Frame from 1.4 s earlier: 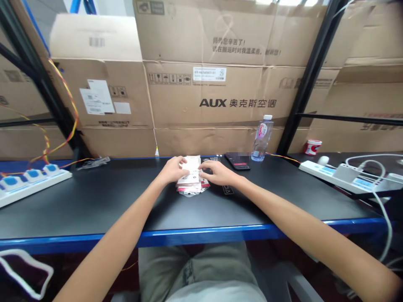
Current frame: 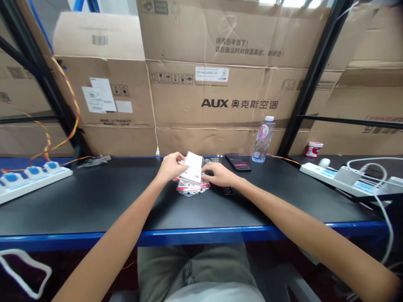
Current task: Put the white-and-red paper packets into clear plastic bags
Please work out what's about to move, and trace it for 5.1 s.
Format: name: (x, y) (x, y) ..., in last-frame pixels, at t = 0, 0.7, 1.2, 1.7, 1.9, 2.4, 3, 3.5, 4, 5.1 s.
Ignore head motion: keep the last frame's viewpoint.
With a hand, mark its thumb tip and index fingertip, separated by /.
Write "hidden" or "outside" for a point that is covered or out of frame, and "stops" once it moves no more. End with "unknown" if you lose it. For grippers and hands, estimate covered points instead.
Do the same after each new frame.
white-and-red packet: (192, 167) (192, 167) (197, 161) (196, 162) (198, 162) (198, 161) (197, 158) (197, 160) (197, 161) (194, 167)
left hand: (187, 168)/(184, 162) (188, 164)/(185, 166) (197, 174)/(188, 165) (193, 163)/(186, 162) (194, 161)/(187, 162) (195, 161)/(188, 163) (195, 160)/(188, 160) (195, 161)/(188, 160) (195, 162)/(188, 161) (194, 166)/(187, 168)
right hand: (203, 177)/(200, 174) (203, 170)/(198, 160) (202, 174)/(194, 160) (203, 174)/(195, 161) (204, 173)/(194, 160) (204, 174)/(195, 160) (206, 174)/(195, 158) (205, 175)/(194, 160) (204, 177)/(193, 162) (201, 173)/(198, 159)

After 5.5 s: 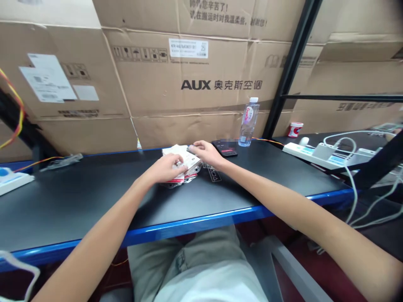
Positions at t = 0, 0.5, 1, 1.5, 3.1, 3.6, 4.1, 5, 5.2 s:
white-and-red packet: (184, 158) (203, 154) (202, 155) (201, 154) (176, 149) (171, 162) (174, 159) stops
white-and-red packet: hidden (175, 163) (169, 160) (157, 145) (137, 167) stops
clear stencil ruler: hidden hidden hidden hidden hidden (200, 153) (195, 157) (196, 160) (191, 159)
left hand: (187, 166)/(184, 165) (177, 165)/(169, 159) (171, 163)/(162, 149) (157, 146)/(150, 142) (175, 151)/(172, 146) (172, 161)/(164, 154) (181, 166)/(171, 161) (167, 155)/(165, 156) (175, 155)/(173, 157)
right hand: (193, 150)/(193, 146) (210, 148)/(208, 147) (204, 159)/(203, 159) (205, 156)/(205, 143) (188, 147)/(189, 144) (202, 159)/(203, 153) (195, 157)/(191, 150) (192, 160)/(187, 158) (186, 159)/(184, 157)

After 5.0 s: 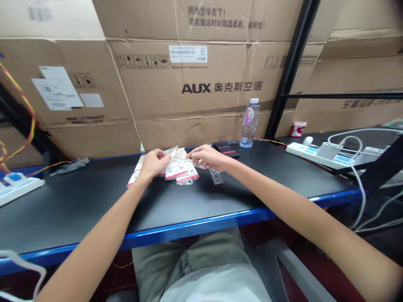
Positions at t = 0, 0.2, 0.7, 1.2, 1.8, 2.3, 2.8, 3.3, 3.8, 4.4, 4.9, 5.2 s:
white-and-red packet: (174, 161) (177, 162) (177, 160) (175, 163) (173, 150) (143, 168) (146, 164) (136, 172) stops
clear stencil ruler: hidden hidden hidden hidden hidden hidden (204, 156) (204, 159) (205, 167) (206, 169) (207, 175) (192, 170)
left hand: (168, 158)/(166, 159) (176, 158)/(174, 159) (181, 158)/(178, 159) (177, 154)/(178, 156) (167, 148)/(164, 148) (148, 163)/(140, 165) (159, 158)/(154, 162) (180, 168)/(181, 167) (189, 171)/(179, 168) (178, 164)/(175, 166) (173, 161)/(172, 164) (177, 163)/(175, 165)
right hand: (193, 162)/(188, 160) (186, 161)/(185, 159) (182, 164)/(184, 155) (181, 159)/(178, 153) (184, 157)/(179, 144) (187, 166)/(182, 163) (208, 160)/(208, 155) (207, 161)/(207, 157) (196, 157)/(191, 157) (201, 170)/(197, 167) (198, 175)/(193, 170) (186, 165)/(187, 163)

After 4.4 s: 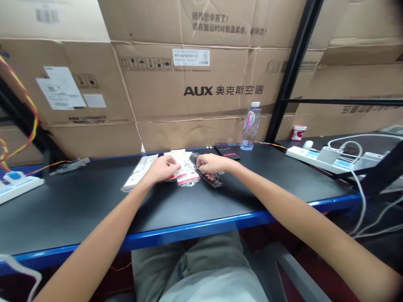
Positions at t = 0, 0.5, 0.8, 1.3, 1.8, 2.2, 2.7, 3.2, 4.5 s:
white-and-red packet: (175, 164) (176, 163) (179, 163) (179, 163) (176, 165) (173, 166) (140, 173) (132, 176) (132, 176)
white-and-red packet: hidden hidden hidden hidden hidden hidden (172, 165) (174, 164) (188, 166)
clear stencil ruler: (207, 171) (208, 177) (193, 172) hidden hidden hidden hidden hidden hidden
clear stencil ruler: hidden hidden hidden hidden hidden hidden (202, 159) (204, 158) (204, 167)
left hand: (179, 166)/(176, 168) (175, 163)/(174, 165) (178, 164)/(176, 166) (177, 161)/(176, 163) (180, 157)/(178, 162) (174, 154)/(176, 158) (148, 171)/(145, 166) (179, 169)/(170, 165) (189, 174)/(195, 174)
right hand: (203, 172)/(199, 169) (199, 177)/(195, 172) (187, 167)/(188, 165) (183, 171)/(181, 160) (181, 167)/(179, 159) (184, 166)/(177, 155) (207, 164)/(207, 162) (209, 162)/(204, 158) (202, 166)/(197, 166)

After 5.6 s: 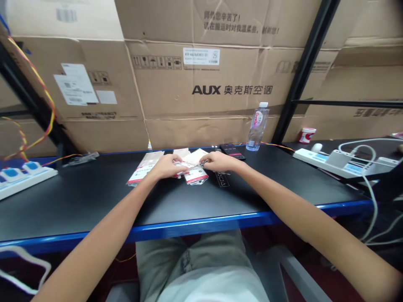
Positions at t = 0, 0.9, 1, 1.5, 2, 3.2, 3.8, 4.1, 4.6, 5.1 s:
white-and-red packet: (192, 159) (181, 155) (182, 151) (179, 148) (184, 154) (150, 164) (145, 166) stops
white-and-red packet: hidden hidden hidden hidden hidden (179, 161) (180, 159) (182, 160) (188, 162) (194, 160)
clear stencil ruler: (207, 164) (202, 160) (203, 161) (203, 160) (194, 161) hidden hidden hidden hidden hidden
left hand: (187, 168)/(182, 164) (175, 154)/(170, 158) (179, 154)/(173, 156) (176, 152)/(171, 154) (180, 154)/(174, 158) (159, 162)/(147, 161) (186, 170)/(178, 168) (183, 168)/(178, 165) (183, 170)/(184, 164) (189, 175)/(193, 170)
right hand: (207, 166)/(200, 165) (204, 162)/(198, 160) (202, 162)/(197, 159) (200, 158)/(198, 156) (190, 171)/(187, 160) (215, 164)/(216, 159) (217, 163)/(219, 161) (220, 159)/(220, 156) (209, 158)/(201, 156) (211, 160)/(206, 162)

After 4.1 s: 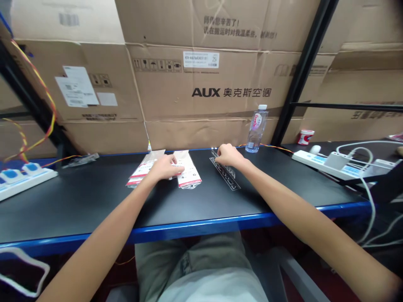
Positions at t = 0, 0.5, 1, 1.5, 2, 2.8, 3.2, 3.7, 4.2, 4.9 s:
white-and-red packet: (181, 162) (187, 163) (193, 162) (194, 161) (193, 162) (194, 160) (194, 160) (193, 159) (192, 160) (186, 159)
left hand: (183, 169)/(177, 166) (182, 172)/(184, 166) (189, 176)/(193, 171) (186, 172)/(184, 167) (184, 167)/(180, 167) (187, 165)/(181, 168) (187, 163)/(180, 168) (188, 163)/(181, 168) (188, 164)/(181, 168) (183, 159)/(176, 167)
right hand: (220, 160)/(219, 158) (208, 160)/(201, 158) (210, 162)/(205, 164) (217, 164)/(215, 166) (216, 163)/(212, 165) (216, 163)/(212, 165) (217, 161)/(211, 164) (215, 162)/(208, 163) (202, 166)/(195, 163) (190, 160)/(191, 156)

